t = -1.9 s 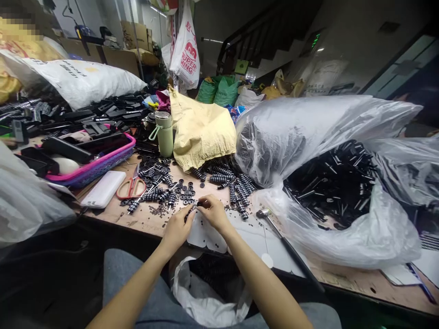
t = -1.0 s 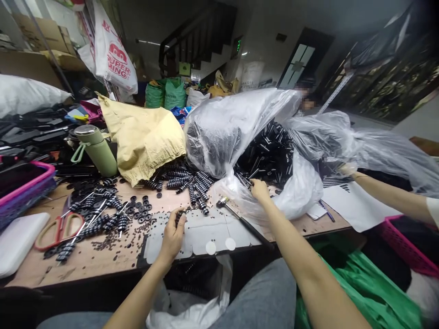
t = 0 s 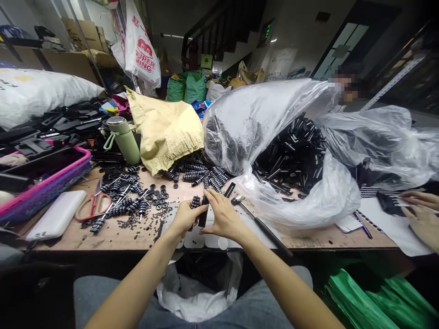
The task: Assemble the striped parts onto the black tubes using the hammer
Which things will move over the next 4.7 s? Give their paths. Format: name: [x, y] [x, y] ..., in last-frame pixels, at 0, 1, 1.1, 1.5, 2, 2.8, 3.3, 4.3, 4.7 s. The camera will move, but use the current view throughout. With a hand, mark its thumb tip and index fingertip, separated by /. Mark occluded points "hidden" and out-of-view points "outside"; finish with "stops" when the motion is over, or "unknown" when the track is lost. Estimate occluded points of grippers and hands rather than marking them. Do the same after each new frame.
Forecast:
hammer with black handle: [261, 224] [261, 224] [261, 224] [261, 224] [254, 223] [243, 232] [260, 226] [265, 231] [265, 231]
striped roller part: [195, 204] [197, 231] [198, 232] [211, 229] [205, 225] [210, 233] hidden hidden hidden
black tube housing: [204, 211] [202, 230] [203, 231] [215, 226] [211, 223] [215, 233] hidden hidden hidden
left hand: [208, 205]/[203, 208] [205, 209]/[207, 215] [206, 210]/[208, 215] [216, 228]/[216, 216] [201, 229]/[211, 221] [213, 234]/[217, 228] [226, 210]/[221, 191] [166, 208]/[162, 189] [166, 215]/[161, 194]
right hand: [202, 234]/[205, 188] [199, 252]/[203, 206] [201, 250]/[204, 207] [208, 243]/[214, 212] [258, 237]/[258, 243] [251, 244]/[253, 253] [265, 235]/[273, 241] [227, 175]/[230, 175] [188, 191]/[186, 192]

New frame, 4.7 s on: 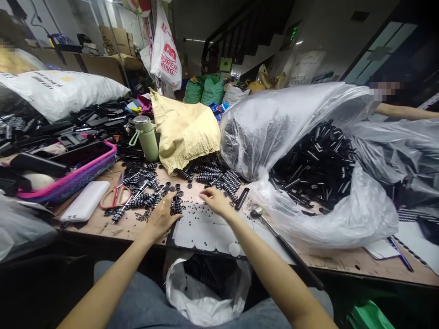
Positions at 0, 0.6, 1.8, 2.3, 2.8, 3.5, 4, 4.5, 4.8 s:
black tube housing: [241, 198] [241, 198] [241, 198] [241, 198] [241, 198] [241, 198] [245, 197] [224, 220] [227, 231]
striped roller part: [176, 206] [172, 207] [178, 209] [195, 214] [195, 214] [210, 216] stops
left hand: [180, 213]/[177, 192] [174, 209]/[175, 195] [184, 206]/[185, 199] [199, 215]/[200, 205] [201, 214]/[203, 207] [215, 219]/[216, 208] [217, 219]/[219, 207] [229, 221]/[226, 223] [225, 217]/[224, 211]
right hand: [203, 192]/[200, 193] [194, 190]/[192, 186] [193, 200]/[191, 201] [202, 204]/[202, 210] [216, 201]/[210, 200] [218, 209]/[215, 212] [232, 211]/[228, 204] [227, 235]/[232, 200] [221, 249]/[230, 207]

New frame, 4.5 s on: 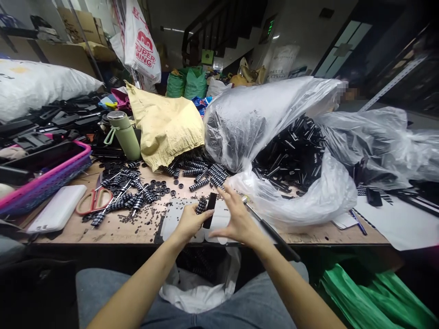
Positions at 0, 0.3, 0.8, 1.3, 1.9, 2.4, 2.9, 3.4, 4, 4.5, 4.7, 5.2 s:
hammer with black handle: [268, 228] [268, 228] [268, 228] [268, 228] [240, 226] [206, 236] [237, 221] [250, 233] stops
black tube housing: [210, 210] [214, 220] [206, 224] [213, 220] [210, 216] hidden hidden hidden hidden hidden hidden hidden
striped roller part: [202, 206] [200, 208] [202, 225] [209, 223] [204, 218] hidden hidden hidden hidden hidden hidden hidden
striped roller part: hidden hidden hidden hidden hidden hidden hidden [196, 210] [193, 208] [196, 202] [201, 208] [202, 228]
black tube housing: hidden hidden hidden hidden hidden hidden hidden [274, 180] [215, 242] [215, 232] [214, 230] [207, 227]
left hand: [215, 210]/[213, 212] [211, 207]/[210, 202] [209, 204]/[213, 203] [215, 219]/[216, 207] [201, 222]/[211, 214] [216, 232]/[219, 215] [197, 189]/[197, 187] [189, 215]/[191, 209] [217, 224]/[218, 230] [202, 201]/[204, 194] [202, 202]/[205, 197] [208, 209]/[211, 206]
right hand: [213, 224]/[216, 191] [208, 237]/[215, 197] [202, 244]/[210, 202] [207, 231]/[213, 204] [245, 234]/[243, 240] [211, 237]/[213, 246] [246, 213]/[248, 217] [278, 180]/[276, 179] [215, 256]/[219, 213] [207, 253]/[216, 213] [206, 252]/[220, 205] [202, 246]/[209, 205]

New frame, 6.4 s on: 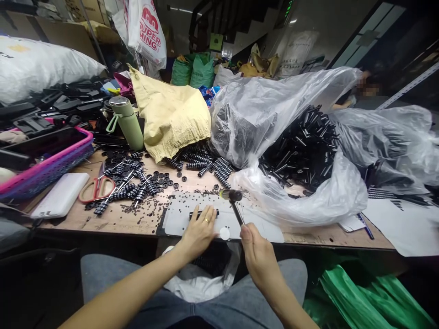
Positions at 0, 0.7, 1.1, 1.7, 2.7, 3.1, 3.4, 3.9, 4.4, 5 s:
hammer with black handle: [241, 221] [236, 210] [243, 222] [243, 222] [243, 222] [234, 217] [236, 221] [205, 227] [245, 227] [245, 227]
striped roller part: [203, 216] [202, 242] hidden hidden hidden hidden hidden hidden hidden hidden
black tube housing: [204, 213] [201, 238] hidden hidden hidden hidden hidden hidden hidden hidden
striped roller part: hidden hidden hidden [210, 193] [199, 224] [203, 213] [201, 213] hidden hidden hidden
black tube housing: hidden hidden [270, 174] [220, 200] [203, 222] [207, 211] [207, 211] hidden hidden hidden
striped roller part: hidden hidden hidden [188, 178] [188, 178] [188, 178] [188, 178] [188, 178] [188, 177] [203, 194]
left hand: [217, 231]/[216, 212] [208, 186]/[206, 185] [212, 169]/[218, 163] [222, 197]/[216, 201] [206, 204]/[211, 204] [200, 219]/[208, 210] [198, 218]/[208, 210] [214, 227]/[214, 211] [191, 184]/[199, 181] [210, 196]/[209, 193]
right hand: [241, 231]/[240, 243] [236, 214]/[241, 222] [275, 180]/[270, 180] [217, 219]/[216, 202] [199, 241]/[207, 201] [229, 217]/[233, 212] [238, 222]/[237, 230] [206, 227]/[209, 233] [247, 198]/[249, 200] [286, 170]/[282, 178]

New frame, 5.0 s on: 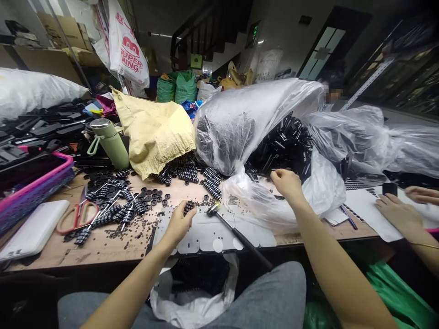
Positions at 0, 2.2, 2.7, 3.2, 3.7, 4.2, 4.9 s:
striped roller part: [189, 207] [176, 217] [175, 217] [175, 216] [166, 250] [184, 261] [188, 249]
black tube housing: hidden hidden hidden hidden [201, 261] [204, 244] [195, 242]
left hand: [198, 208]/[198, 206] [189, 213]/[188, 212] [189, 213]/[188, 211] [188, 212]/[188, 210] [182, 237]/[182, 248] [195, 233]/[199, 227] [196, 218]/[199, 222]

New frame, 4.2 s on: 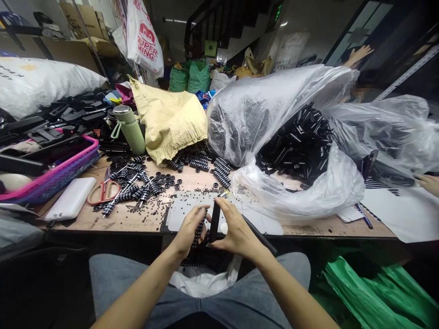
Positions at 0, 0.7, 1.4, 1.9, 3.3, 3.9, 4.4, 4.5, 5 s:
hammer with black handle: [252, 228] [252, 228] [244, 213] [240, 214] [242, 218] stops
striped roller part: [200, 228] [202, 222] [208, 213] [203, 215] hidden hidden hidden hidden hidden
black tube housing: [215, 222] [206, 220] [213, 210] [204, 213] hidden hidden hidden hidden hidden
striped roller part: hidden hidden hidden hidden hidden [206, 195] [202, 217] [202, 216] [200, 219]
black tube housing: hidden hidden hidden hidden hidden [216, 204] [209, 216] [208, 216] [204, 217]
left hand: [208, 211]/[210, 208] [208, 199]/[211, 204] [206, 215]/[212, 208] [226, 233]/[218, 207] [208, 169]/[206, 163] [220, 197]/[212, 200] [205, 195]/[210, 199] [206, 195]/[210, 201] [207, 199]/[211, 204]
right hand: [211, 244]/[216, 199] [202, 244]/[210, 197] [246, 217]/[251, 221] [241, 226]/[238, 235] [264, 166]/[267, 172] [212, 228]/[215, 187] [201, 247]/[213, 193] [200, 248]/[212, 194] [199, 237]/[210, 197]

